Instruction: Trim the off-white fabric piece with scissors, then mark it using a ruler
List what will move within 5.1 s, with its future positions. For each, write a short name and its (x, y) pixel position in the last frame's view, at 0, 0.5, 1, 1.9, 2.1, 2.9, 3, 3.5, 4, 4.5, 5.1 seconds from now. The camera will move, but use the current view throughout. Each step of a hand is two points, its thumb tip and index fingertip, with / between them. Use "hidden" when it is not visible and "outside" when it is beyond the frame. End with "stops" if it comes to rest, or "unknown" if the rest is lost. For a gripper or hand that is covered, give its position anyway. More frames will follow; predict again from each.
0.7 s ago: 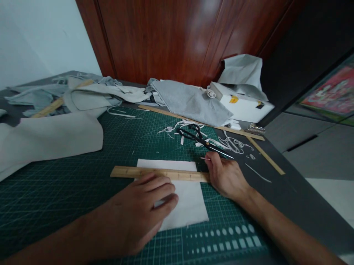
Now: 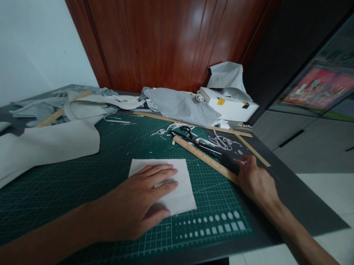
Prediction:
short wooden ruler: (206, 158) (209, 161) (208, 160) (208, 160) (208, 160) (187, 157) (189, 168) (188, 186) (188, 186) (191, 184) (186, 191)
pink tailor's chalk: (241, 162) (244, 164) (245, 164) (246, 164) (244, 167) (215, 171) (224, 165) (220, 182) (216, 196) (210, 198) (196, 151)
left hand: (165, 209)/(179, 189) (171, 219)/(191, 193) (174, 218)/(193, 192) (173, 223)/(195, 200) (173, 223)/(194, 200) (202, 152)/(188, 143) (198, 160)/(184, 144) (194, 168)/(183, 140) (193, 195)/(193, 167) (195, 201)/(194, 188) (191, 202)/(194, 185)
right hand: (240, 161)/(241, 162) (243, 166)/(246, 166) (243, 166)/(245, 165) (244, 166)/(246, 166) (242, 168)/(243, 166) (218, 170)/(218, 173) (222, 165)/(224, 169) (220, 185)/(221, 183) (217, 199)/(213, 194) (213, 198)/(206, 198) (199, 152)/(194, 152)

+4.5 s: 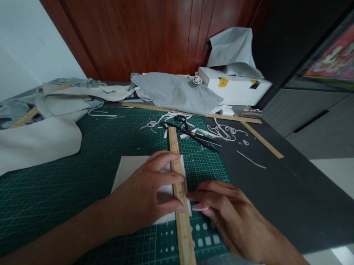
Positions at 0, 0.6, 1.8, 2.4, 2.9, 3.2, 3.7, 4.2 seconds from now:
short wooden ruler: (179, 188) (176, 195) (177, 199) (179, 198) stops
pink tailor's chalk: (200, 208) (189, 146) (195, 160) (197, 156) (199, 152) (199, 152) (197, 159) (196, 163)
black tailor's scissors: (190, 133) (187, 130) (200, 128) stops
left hand: (185, 208)/(185, 191) (180, 208)/(185, 187) (180, 234)/(183, 181) (182, 237)/(184, 186) (182, 237)/(184, 189) (183, 236)/(187, 191) (183, 235)/(189, 195) (184, 236)/(189, 197)
right hand: (205, 208)/(195, 209) (192, 147)/(187, 147) (195, 161)/(196, 164) (196, 156)/(198, 158) (198, 152)/(201, 155) (197, 152)/(201, 154) (196, 159)/(198, 161) (195, 164)/(197, 166)

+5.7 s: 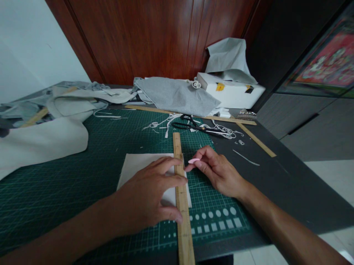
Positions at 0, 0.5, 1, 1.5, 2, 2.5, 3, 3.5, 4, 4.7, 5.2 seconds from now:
pink tailor's chalk: (194, 160) (193, 161) (193, 160) (194, 160) (194, 160) (193, 160) (193, 160) (194, 160) (194, 159) (194, 159) (198, 154)
left hand: (184, 223)/(187, 188) (185, 224)/(188, 189) (184, 224)/(187, 189) (184, 223)/(187, 179) (185, 224)/(188, 185) (185, 225)/(188, 187) (186, 224)/(189, 184) (186, 225)/(188, 185) stops
right hand: (194, 161)/(196, 164) (194, 161)/(195, 164) (193, 162)/(196, 164) (193, 161)/(195, 164) (193, 161)/(196, 163) (193, 161)/(195, 164) (193, 161)/(196, 164) (193, 161)/(196, 163) (193, 160)/(195, 163) (192, 160)/(195, 163) (197, 155)/(200, 157)

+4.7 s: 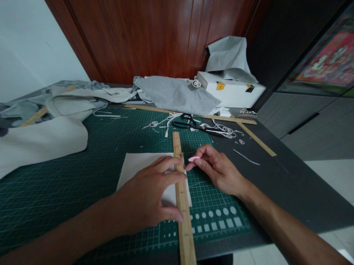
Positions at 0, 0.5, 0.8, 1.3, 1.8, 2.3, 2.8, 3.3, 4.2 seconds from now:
pink tailor's chalk: (194, 158) (198, 153) (198, 152) (198, 149) (192, 176) (192, 199) stops
left hand: (185, 225)/(187, 183) (185, 225)/(186, 183) (185, 224)/(187, 185) (183, 224)/(185, 183) (184, 225)/(186, 185) (184, 227)/(185, 190) stops
right hand: (193, 159)/(195, 162) (197, 154)/(200, 156) (198, 153)/(201, 155) (194, 150)/(201, 152) (188, 180)/(192, 174) (199, 205)/(194, 201) (201, 206)/(193, 198) (200, 210)/(193, 198) (202, 210)/(192, 200)

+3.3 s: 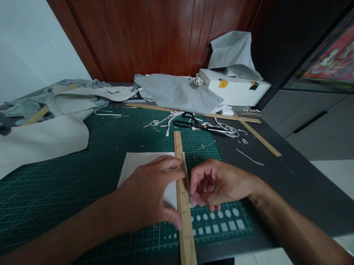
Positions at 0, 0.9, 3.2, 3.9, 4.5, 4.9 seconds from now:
pink tailor's chalk: (193, 200) (193, 201) (187, 173) (185, 157) (184, 149) (191, 133)
right hand: (201, 212)/(194, 200) (203, 212)/(193, 201) (187, 180)/(187, 171) (184, 161)/(184, 153) (180, 153)/(183, 145) (187, 139)/(194, 131)

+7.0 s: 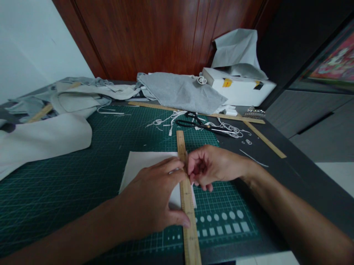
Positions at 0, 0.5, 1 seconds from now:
pink tailor's chalk: (192, 180) (189, 161) (188, 148)
right hand: (196, 188)/(192, 178) (189, 166)/(189, 157) (186, 152)/(189, 145)

